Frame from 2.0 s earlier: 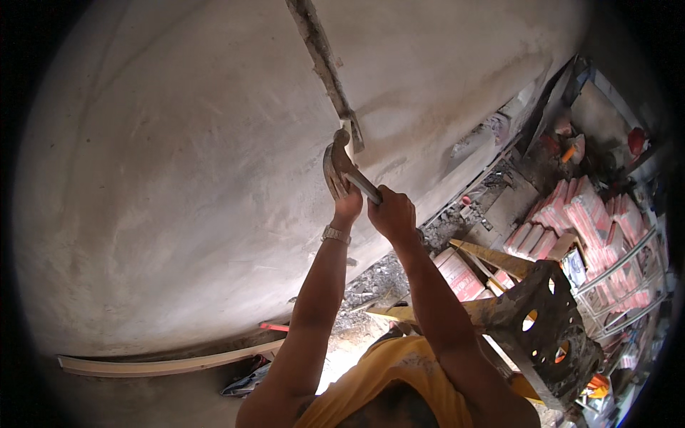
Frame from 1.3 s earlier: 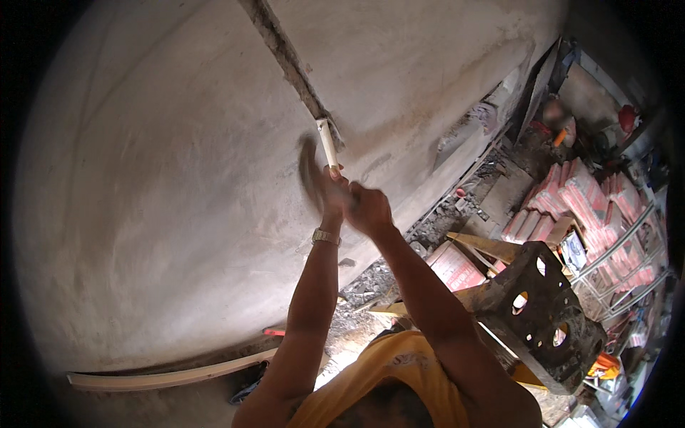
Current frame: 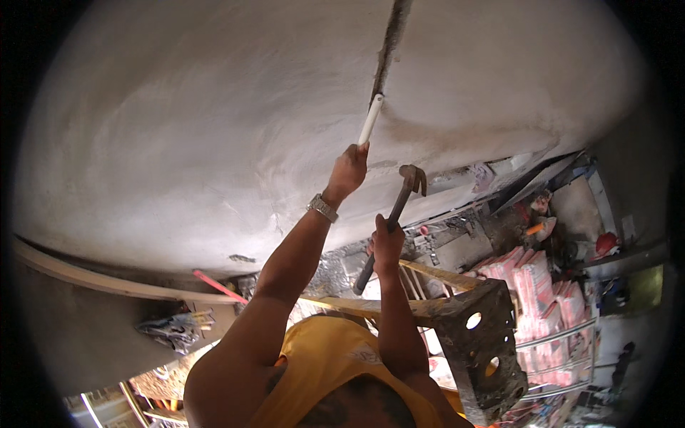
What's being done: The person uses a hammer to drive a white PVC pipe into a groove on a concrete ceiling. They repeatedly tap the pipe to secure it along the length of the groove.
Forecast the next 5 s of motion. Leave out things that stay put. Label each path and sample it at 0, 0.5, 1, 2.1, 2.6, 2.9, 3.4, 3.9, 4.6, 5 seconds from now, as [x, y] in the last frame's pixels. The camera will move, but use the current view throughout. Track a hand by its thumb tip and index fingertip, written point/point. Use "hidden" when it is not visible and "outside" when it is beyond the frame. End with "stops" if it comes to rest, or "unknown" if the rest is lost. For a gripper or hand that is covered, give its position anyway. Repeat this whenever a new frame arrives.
claw hammer: [396, 212] [400, 216] [400, 211] [389, 211] [352, 188] [360, 176] [359, 221] [376, 218] [361, 173] [371, 169]
short white PVC pipe: [369, 122] [376, 126] [372, 127] [337, 124] [327, 119] [322, 120] [340, 144] [348, 128] [355, 129] [356, 129]
left hand: [367, 147]/[359, 154] [372, 149]/[364, 158] [365, 148]/[361, 156] [331, 152]/[335, 162] [310, 138]/[320, 156] [306, 135]/[314, 154] [331, 166]/[323, 163] [330, 140]/[322, 141] [334, 145]/[327, 147] [337, 147]/[330, 150]
right hand: [379, 214]/[381, 227] [382, 216]/[385, 228] [383, 214]/[386, 222] [374, 210]/[372, 218] [340, 182]/[341, 181] [344, 174]/[339, 193] [345, 225]/[348, 231] [362, 222]/[364, 223] [348, 170]/[339, 187] [356, 167]/[353, 184]

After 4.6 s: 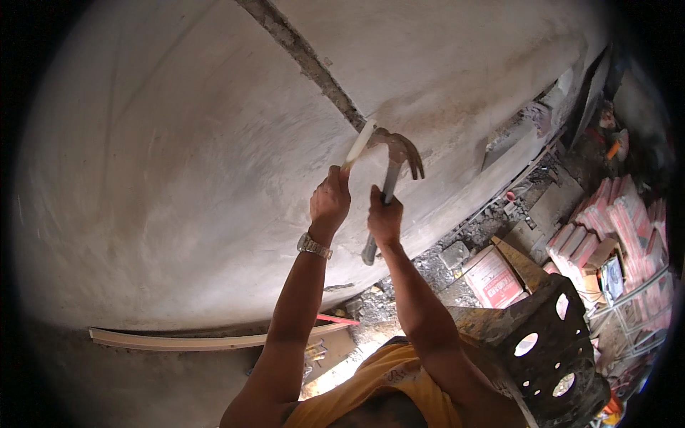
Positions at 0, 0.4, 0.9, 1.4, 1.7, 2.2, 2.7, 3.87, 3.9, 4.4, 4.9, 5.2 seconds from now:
claw hammer: [390, 185] [395, 179] [420, 194] [422, 196] [435, 216] [433, 235] [402, 172] [432, 218] [432, 220] [449, 230] [442, 228] [420, 222]
short white PVC pipe: [359, 147] [359, 147] [368, 149] [363, 146] [367, 146] [368, 149] [367, 143] [379, 151] [374, 148] [413, 157] [382, 134] [383, 143]
left hand: [345, 174]/[341, 177] [348, 175]/[344, 180] [361, 177]/[360, 181] [356, 174]/[354, 179] [362, 173]/[360, 178] [363, 175]/[362, 178] [362, 168]/[368, 173] [369, 181]/[377, 185] [368, 179]/[377, 184] [404, 186]/[404, 192] [384, 163]/[388, 170] [377, 169]/[371, 173]
right hand: [375, 189]/[374, 209] [379, 184]/[383, 202] [395, 195]/[397, 214] [393, 203]/[399, 223] [399, 201]/[402, 219] [393, 209]/[401, 223] [395, 182]/[403, 186] [409, 224]/[415, 242] [410, 225]/[416, 243] [429, 233]/[435, 251] [426, 231]/[429, 248] [407, 230]/[407, 239]

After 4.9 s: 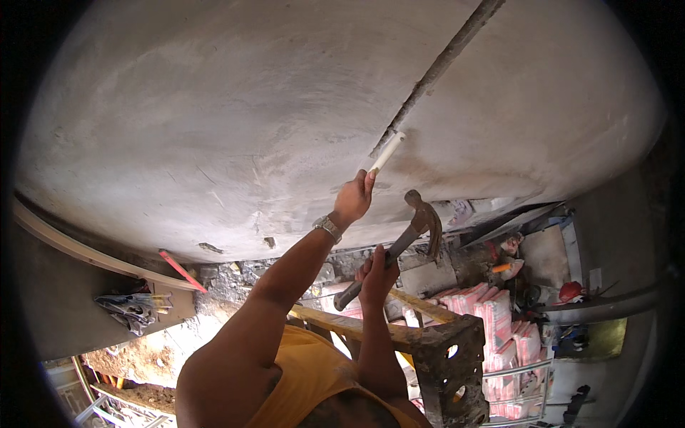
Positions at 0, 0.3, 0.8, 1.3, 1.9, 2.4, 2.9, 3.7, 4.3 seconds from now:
claw hammer: [395, 249] [382, 236] [357, 215] [344, 201] [335, 174] [337, 202] [343, 208] [348, 191] [389, 225]
short white PVC pipe: [386, 153] [381, 159] [366, 140] [371, 132] [378, 131] [376, 139] [379, 138] [370, 139] [361, 136]
left hand: [373, 174]/[366, 180] [363, 174]/[351, 172] [348, 141]/[333, 126] [357, 126]/[348, 107] [364, 122]/[354, 103] [361, 133]/[348, 116] [365, 139]/[350, 125] [356, 143]/[339, 131] [342, 146]/[322, 143]
right hand: [381, 245]/[376, 260] [369, 237]/[363, 243] [366, 205]/[349, 212] [348, 186]/[328, 196] [337, 164]/[318, 176] [337, 186]/[321, 200] [349, 193]/[330, 204] [348, 179]/[332, 193] [377, 208]/[366, 222]

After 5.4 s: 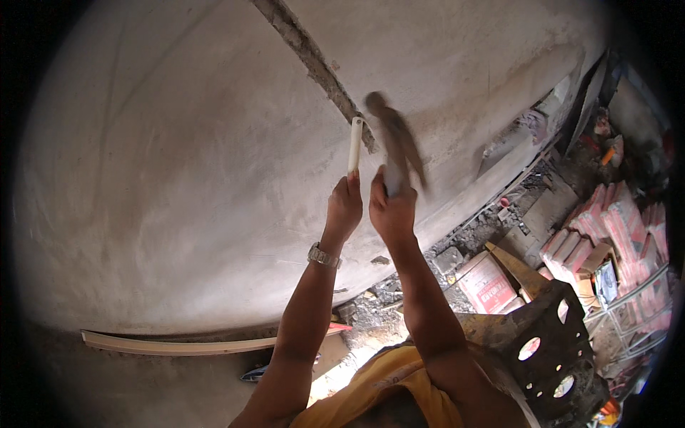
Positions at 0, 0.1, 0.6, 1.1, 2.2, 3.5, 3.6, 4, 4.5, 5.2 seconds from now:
claw hammer: [396, 171] [385, 171] [406, 245] [412, 222] [422, 181] [426, 239] [428, 243] [431, 226] [442, 207] [440, 214]
short white PVC pipe: [354, 147] [352, 145] [365, 201] [357, 157] [359, 152] [397, 172] [385, 169] [360, 148] [373, 150] [364, 164]
left hand: [353, 176]/[356, 190] [356, 175]/[358, 190] [361, 224]/[354, 226] [354, 184]/[348, 189] [359, 178]/[352, 187] [393, 195]/[391, 209] [385, 191]/[381, 203] [364, 170]/[368, 189] [373, 177]/[374, 194] [363, 186]/[379, 206]
right hand: [373, 176]/[381, 188] [379, 182]/[385, 193] [393, 242]/[392, 254] [391, 231]/[394, 238] [396, 180]/[395, 196] [414, 241]/[417, 236] [414, 245]/[420, 241] [414, 236]/[421, 236] [424, 223]/[423, 215] [420, 235]/[426, 233]

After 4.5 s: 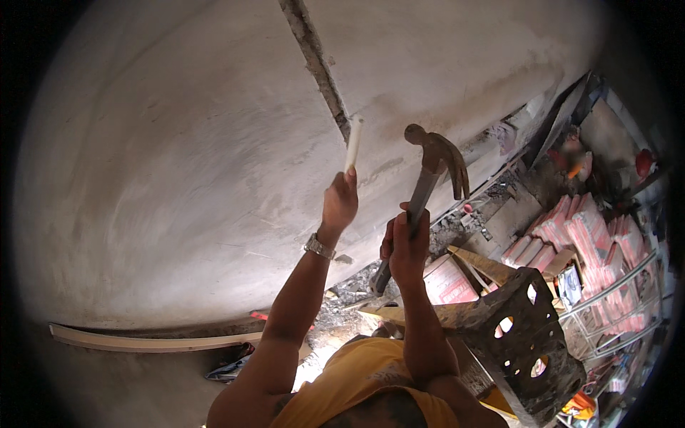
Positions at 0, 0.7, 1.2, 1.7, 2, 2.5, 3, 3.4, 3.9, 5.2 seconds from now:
claw hammer: [418, 200] [413, 209] [401, 217] [346, 176] [331, 195] [351, 172] [398, 234] [406, 226] [416, 198] [392, 170]
short white PVC pipe: [352, 146] [342, 158] [343, 146] [344, 151] [341, 146] [336, 133] [356, 177] [359, 154] [366, 148] [363, 142]
left hand: [350, 171]/[349, 187] [340, 179]/[353, 200] [340, 165]/[358, 186] [344, 167]/[355, 181] [342, 166]/[351, 180] [338, 162]/[350, 180] [353, 199]/[357, 214] [358, 176]/[358, 185] [367, 170]/[369, 182] [366, 163]/[374, 181]
right hand: [401, 214]/[399, 208] [393, 228]/[399, 226] [384, 231]/[389, 231] [348, 202]/[358, 173] [343, 198]/[348, 174] [356, 199]/[365, 202] [385, 238]/[390, 249] [390, 236]/[394, 248] [391, 207]/[396, 223] [380, 173]/[387, 186]

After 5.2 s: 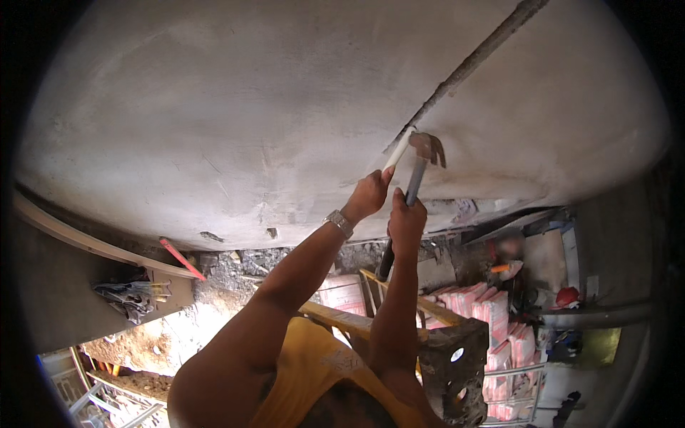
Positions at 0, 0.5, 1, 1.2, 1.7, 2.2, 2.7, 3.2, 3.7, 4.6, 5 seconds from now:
claw hammer: [412, 189] [411, 185] [391, 205] [381, 247] [371, 253] [410, 224] [419, 208] [413, 207] [427, 185] [404, 227] [387, 191]
short white PVC pipe: [398, 151] [394, 146] [389, 139] [383, 144] [372, 169] [371, 151] [370, 150] [372, 146] [370, 146] [370, 154] [373, 150]
left hand: [392, 169]/[381, 185] [388, 162]/[378, 178] [375, 166]/[364, 172] [373, 167]/[361, 167] [361, 189]/[348, 189] [360, 172]/[346, 176] [361, 169]/[346, 177] [362, 169]/[347, 178] [360, 165]/[348, 177] [359, 173]/[344, 175] [360, 174]/[348, 175]
right hand: [401, 185]/[399, 199] [399, 186]/[394, 202] [373, 207]/[370, 223] [364, 245]/[363, 260] [360, 256]/[362, 258] [389, 225]/[379, 228] [396, 197]/[386, 207] [391, 199]/[376, 210] [409, 181]/[395, 191] [385, 226]/[376, 239] [379, 189]/[370, 203]

